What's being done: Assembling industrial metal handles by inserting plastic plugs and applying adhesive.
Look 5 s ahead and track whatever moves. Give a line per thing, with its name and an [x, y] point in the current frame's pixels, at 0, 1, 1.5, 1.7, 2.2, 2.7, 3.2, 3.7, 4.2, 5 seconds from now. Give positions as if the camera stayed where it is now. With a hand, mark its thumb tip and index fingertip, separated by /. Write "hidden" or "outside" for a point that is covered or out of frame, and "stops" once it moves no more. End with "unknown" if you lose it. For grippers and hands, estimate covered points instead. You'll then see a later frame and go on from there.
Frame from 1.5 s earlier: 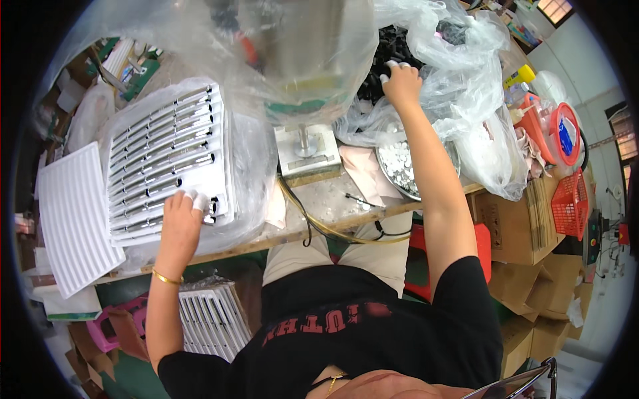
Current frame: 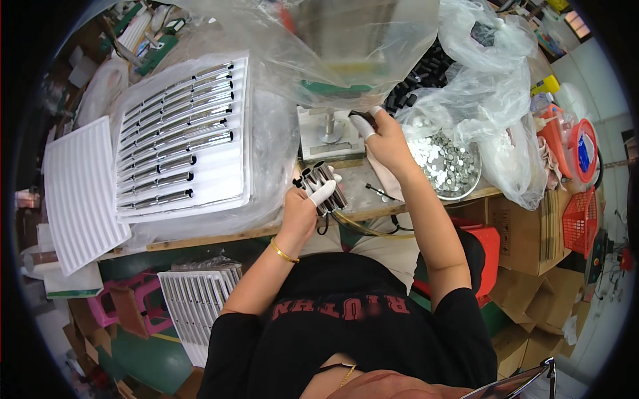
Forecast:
bunch of chrome tubes: [321, 188] [308, 182] [293, 186] [295, 187] [288, 185] [277, 190] [292, 185] [299, 181] [291, 183] [316, 177]
chrome tube: hidden [322, 181] [312, 180] [321, 177] [316, 174] [304, 176] [323, 176] [331, 172] [321, 167] [345, 151]
black plastic plug: [360, 117] [328, 113] stops
left hand: [331, 185]/[330, 171] [316, 175]/[311, 159] [299, 171]/[298, 162] [301, 172]/[300, 164] [297, 170]/[298, 163] [287, 173]/[287, 165] [302, 171]/[301, 162] [309, 167]/[308, 160] [295, 165]/[298, 160] [318, 153]/[326, 150]
right hand: [352, 119]/[353, 104] [432, 160]/[433, 156] [434, 164]/[437, 162] [432, 166]/[435, 164] [429, 159]/[430, 154] [441, 150]/[440, 143] [432, 161]/[434, 157] [357, 119]/[356, 108] [336, 104]/[335, 93] [345, 165]/[343, 142]

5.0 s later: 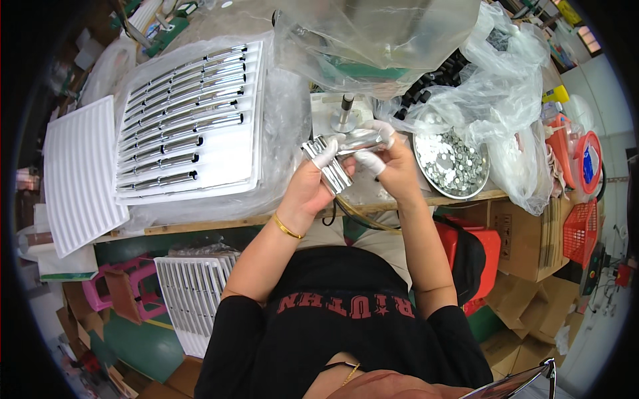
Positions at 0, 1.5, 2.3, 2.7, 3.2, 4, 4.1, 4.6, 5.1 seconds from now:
bunch of chrome tubes: [327, 166] [348, 149] [323, 158] [314, 147] [333, 110] [334, 173] [337, 169] [334, 138] [345, 137]
chrome tube: [359, 142] [384, 110] [351, 107] [346, 107] hidden hidden hidden hidden hidden
black plastic plug: hidden hidden hidden hidden [427, 96] [362, 99] [359, 101] [354, 116] [354, 116]
left hand: [331, 142]/[340, 139] [345, 147]/[342, 141] [336, 151]/[330, 144] [336, 141]/[332, 132] [353, 112]/[343, 96] [325, 178]/[326, 174] [329, 173]/[329, 166] [344, 148]/[340, 132] [351, 150]/[347, 128]
right hand: [359, 156]/[358, 132] [365, 122]/[369, 111] [342, 119]/[359, 121] [344, 119]/[351, 106] [428, 99]/[424, 89] [355, 109]/[352, 92] [356, 115]/[352, 99] [453, 158]/[455, 155] [459, 154]/[456, 148]

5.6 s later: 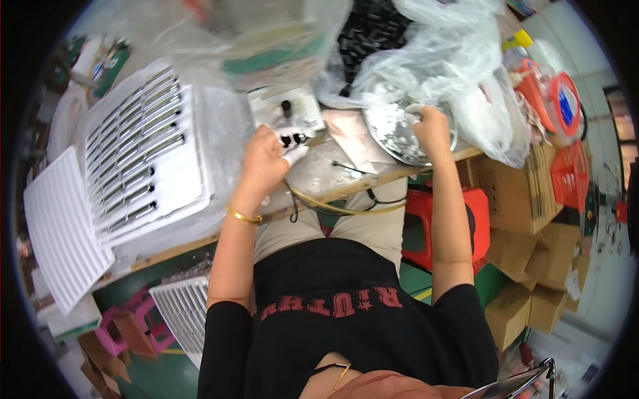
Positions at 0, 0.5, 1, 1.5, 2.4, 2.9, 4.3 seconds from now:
bunch of chrome tubes: [293, 139] [274, 155] [277, 154] [275, 156] [307, 147] [297, 151] [263, 151]
chrome tube: hidden hidden [292, 155] [307, 163] [321, 85] [299, 108] hidden
left hand: [300, 151]/[295, 136] [292, 163]/[286, 145] [299, 153]/[291, 152] [291, 173]/[291, 161] [298, 159]/[296, 151] [298, 165]/[301, 148] [286, 164]/[273, 141]
right hand: [411, 115]/[407, 109] [302, 103]/[302, 93] [306, 112]/[304, 96] [345, 165]/[326, 146] [303, 107]/[306, 94] [301, 122]/[299, 105] [302, 105]/[303, 82]

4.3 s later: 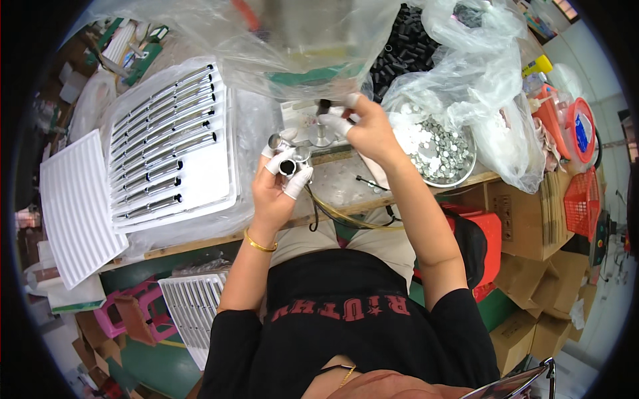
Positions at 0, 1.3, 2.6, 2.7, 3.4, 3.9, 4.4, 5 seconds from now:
bunch of chrome tubes: [287, 160] [288, 171] [295, 174] [294, 171] [298, 165] [303, 164] [309, 166] [283, 173]
chrome tube: hidden hidden hidden hidden hidden [311, 164] [352, 100] [327, 109]
black plastic plug: [324, 106] [315, 117] [315, 117] [315, 117] [315, 117] [315, 117] [315, 117] hidden
left hand: [308, 174]/[296, 151] [306, 185]/[297, 156] [312, 186]/[305, 166] [311, 186]/[305, 166] [313, 177]/[305, 160] [309, 188]/[313, 176] [318, 168]/[314, 156] [275, 167]/[290, 155]
right hand: [326, 119]/[327, 96] [436, 159]/[436, 154] [431, 168]/[427, 163] [413, 152]/[412, 146] [320, 108]/[318, 101] [329, 197]/[319, 188] [339, 118]/[345, 104] [324, 123]/[334, 115]

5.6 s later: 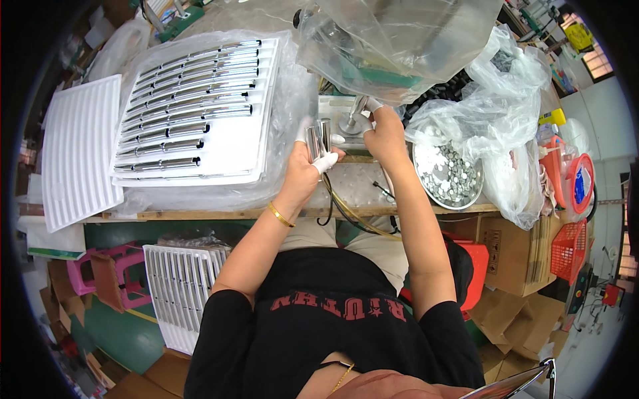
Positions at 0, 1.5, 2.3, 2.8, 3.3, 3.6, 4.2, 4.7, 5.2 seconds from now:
bunch of chrome tubes: [318, 142] [189, 337] hidden hidden hidden hidden hidden hidden hidden
red and clear snack packet: hidden hidden hidden hidden hidden hidden [579, 195] [546, 163] [408, 212]
left hand: [335, 154]/[323, 127] [191, 342]/[190, 339] [187, 340]/[178, 343] [347, 211]/[353, 188] [381, 217]/[389, 188] [382, 222]/[385, 188] [390, 224]/[391, 188] [426, 195]/[427, 167] [386, 194]/[399, 179]
right hand: [367, 122]/[365, 104] [404, 134]/[406, 120] [391, 185]/[393, 170] [552, 239]/[554, 236] [573, 204]/[576, 204] [570, 202]/[571, 205] [589, 197]/[589, 197] [565, 164]/[564, 159] [448, 195]/[442, 190]

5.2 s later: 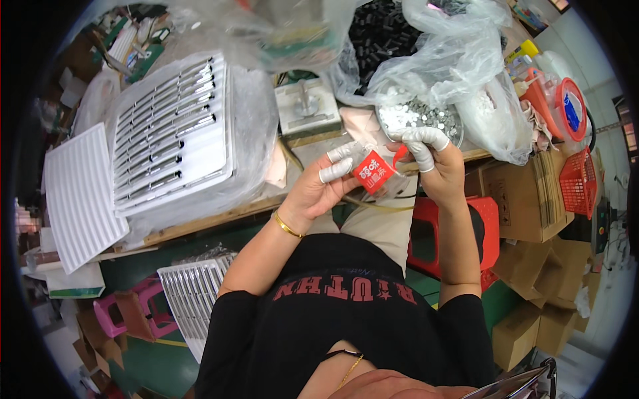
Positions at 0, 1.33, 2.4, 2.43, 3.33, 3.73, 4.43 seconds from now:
red and clear snack packet: [375, 171] [328, 192] [327, 201] [327, 201] [346, 310] [377, 336] [388, 207]
brown snack strip: hidden hidden hidden hidden [352, 312] [376, 345] [387, 349]
left hand: [348, 159]/[361, 143] [323, 203]/[321, 188] [318, 202]/[318, 190] [319, 203]/[320, 191] [328, 304]/[340, 296] [348, 315]/[352, 316] [367, 196]/[375, 182]
right hand: [410, 142]/[403, 139] [333, 177]/[333, 167] [346, 201]/[348, 190] [346, 202]/[349, 191] [384, 311]/[380, 311] [406, 322]/[412, 340] [411, 230]/[429, 195]

